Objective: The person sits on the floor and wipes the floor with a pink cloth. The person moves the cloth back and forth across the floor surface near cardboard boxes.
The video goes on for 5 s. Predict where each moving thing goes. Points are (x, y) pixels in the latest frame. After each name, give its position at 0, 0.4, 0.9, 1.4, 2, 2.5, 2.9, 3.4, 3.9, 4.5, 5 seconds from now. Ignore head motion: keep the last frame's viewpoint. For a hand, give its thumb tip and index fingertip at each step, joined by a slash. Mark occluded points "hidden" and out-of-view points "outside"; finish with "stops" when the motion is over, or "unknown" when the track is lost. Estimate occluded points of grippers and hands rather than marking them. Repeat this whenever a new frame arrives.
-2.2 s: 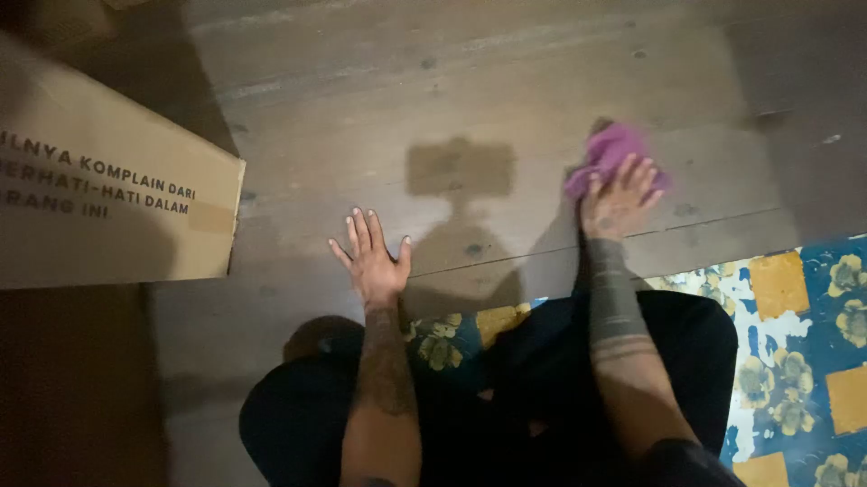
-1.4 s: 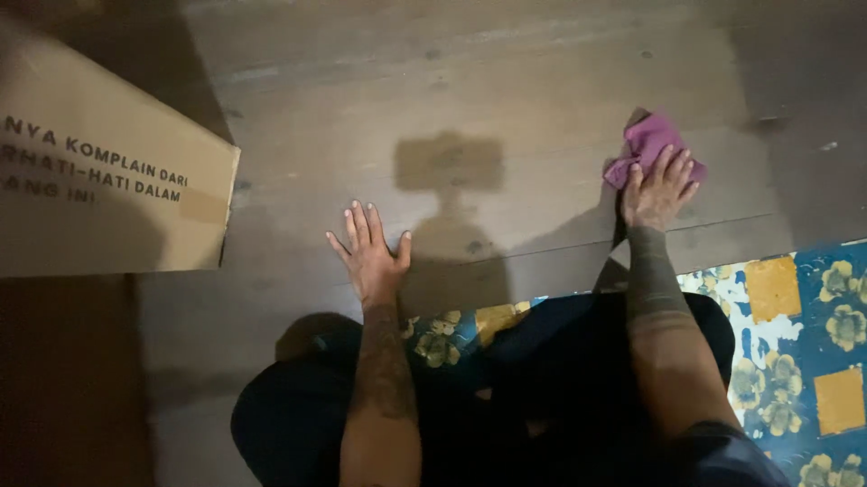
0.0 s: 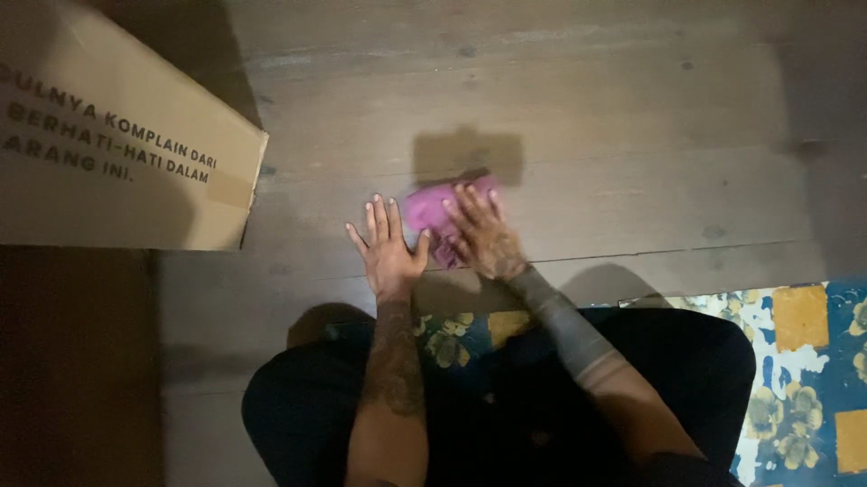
pink cloth: (450, 214) (646, 166) (460, 215) (541, 210) (522, 165) (493, 181) (482, 219) (470, 173) (476, 195) (477, 225) (463, 173)
right hand: (445, 235)/(441, 198) (622, 179)/(665, 158) (454, 238)/(453, 199) (523, 236)/(542, 195) (503, 190)/(526, 149) (478, 206)/(491, 167) (468, 249)/(478, 205) (455, 198)/(467, 156) (465, 223)/(476, 183) (465, 254)/(476, 212) (449, 202)/(462, 159)

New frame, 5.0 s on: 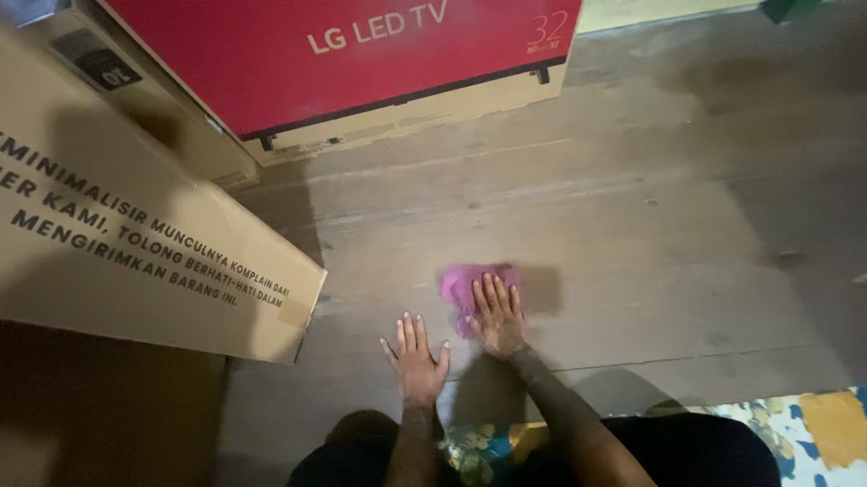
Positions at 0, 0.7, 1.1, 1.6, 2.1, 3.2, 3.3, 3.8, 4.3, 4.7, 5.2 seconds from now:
pink cloth: (475, 291) (494, 289) (569, 267) (573, 261) (515, 278) (488, 286) (480, 289) (553, 267) (526, 266) (482, 275) (477, 254)
left hand: (447, 345)/(419, 316) (461, 323)/(439, 290) (468, 305)/(446, 274) stops
right hand: (466, 315)/(473, 280) (485, 317)/(489, 281) (550, 286)/(571, 258) (559, 280)/(578, 251) (508, 296)/(514, 269) (480, 314)/(485, 278) (475, 315)/(476, 281) (542, 277)/(561, 254) (526, 260)/(540, 248) (481, 268)/(486, 238) (467, 256)/(474, 223)

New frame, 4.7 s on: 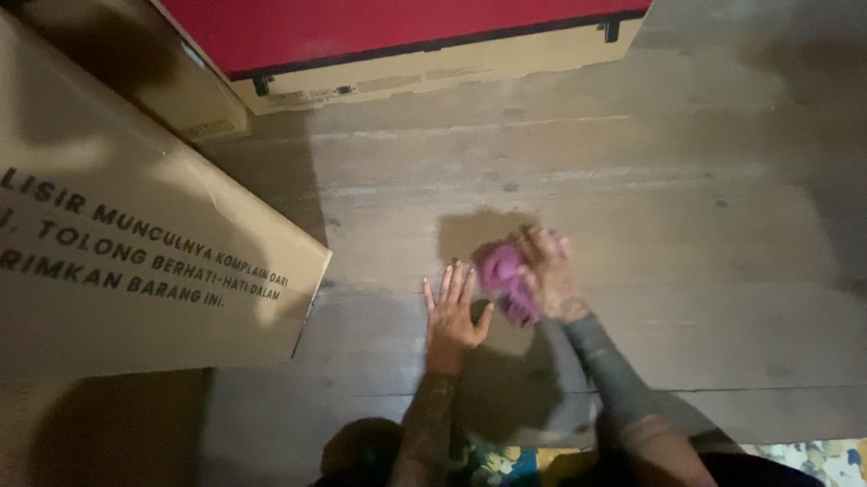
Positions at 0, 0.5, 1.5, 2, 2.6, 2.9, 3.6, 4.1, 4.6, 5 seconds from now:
pink cloth: (516, 275) (509, 247) (484, 241) (497, 247) (704, 214) (768, 205) (753, 277) (678, 308) (541, 319) (406, 344)
left hand: (493, 307)/(473, 273) (493, 309)/(473, 273) (494, 305)/(467, 264) (495, 306)/(468, 262) (525, 302)/(506, 263) (563, 297)/(556, 258) (569, 294)/(554, 258) (557, 343)/(547, 303) (397, 347)/(393, 302) (345, 384)/(332, 350)
right hand: (515, 266)/(525, 232) (497, 248)/(509, 209) (474, 238)/(480, 202) (494, 245)/(492, 211) (698, 212)/(712, 182) (768, 202)/(778, 176) (741, 273)/(765, 245) (662, 310)/(690, 275) (523, 326)/(541, 286) (394, 356)/(389, 315)

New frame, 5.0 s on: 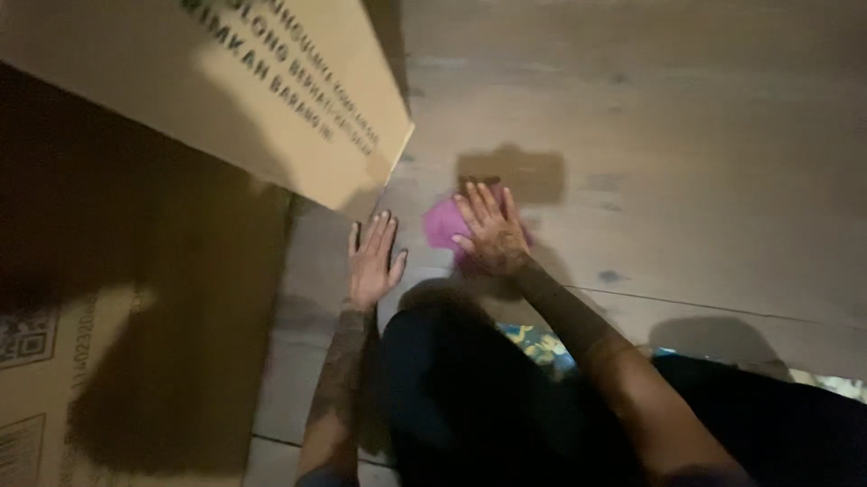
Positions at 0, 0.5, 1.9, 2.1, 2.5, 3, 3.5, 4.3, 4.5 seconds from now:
pink cloth: (466, 226) (433, 161) (411, 213) (417, 242) (569, 243) (536, 265) (621, 267) (721, 247) (592, 268)
left hand: (404, 252)/(395, 219) (392, 244)/(374, 215) (400, 250)/(384, 213) (403, 251)/(391, 214) (419, 257)/(414, 224) (485, 260)/(472, 232) (498, 272)/(489, 239) (536, 253)/(519, 212) (545, 252)/(531, 208)
right hand: (452, 237)/(454, 195) (422, 167)/(432, 128) (386, 224)/(389, 186) (395, 255)/(393, 215) (564, 245)/(583, 210) (520, 275)/(535, 239) (613, 272)/(635, 241) (700, 253)/(742, 229) (595, 270)/(617, 233)

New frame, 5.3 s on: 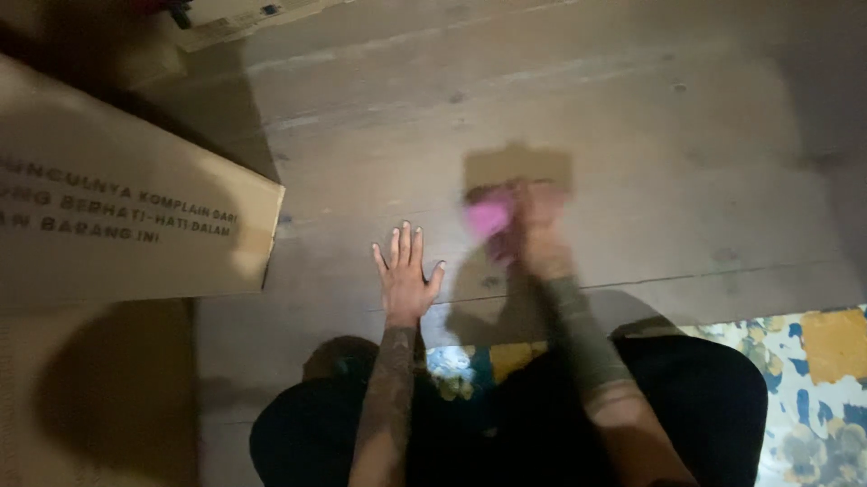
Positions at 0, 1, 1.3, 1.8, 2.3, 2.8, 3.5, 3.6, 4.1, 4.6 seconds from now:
pink cloth: (507, 219) (457, 237) (554, 195) (569, 184) (559, 186) (542, 180) (527, 187) (469, 218) (511, 199) (549, 184)
right hand: (535, 227)/(549, 223) (461, 242)/(461, 208) (541, 199)/(565, 172) (550, 192)/(576, 163) (522, 194)/(542, 161) (541, 173)/(560, 153) (520, 207)/(537, 177) (477, 235)/(481, 211) (499, 217)/(516, 180) (533, 198)/(559, 164)

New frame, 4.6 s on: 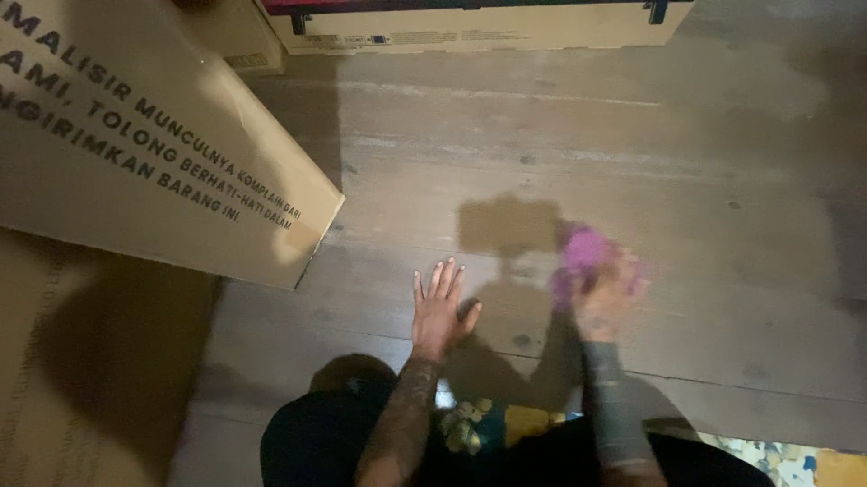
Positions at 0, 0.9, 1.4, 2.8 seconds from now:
pink cloth: (592, 264) (544, 262) (517, 269) (575, 261)
right hand: (574, 273)/(605, 248) (548, 268)/(558, 250) (529, 276)/(540, 251) (565, 270)/(585, 246)

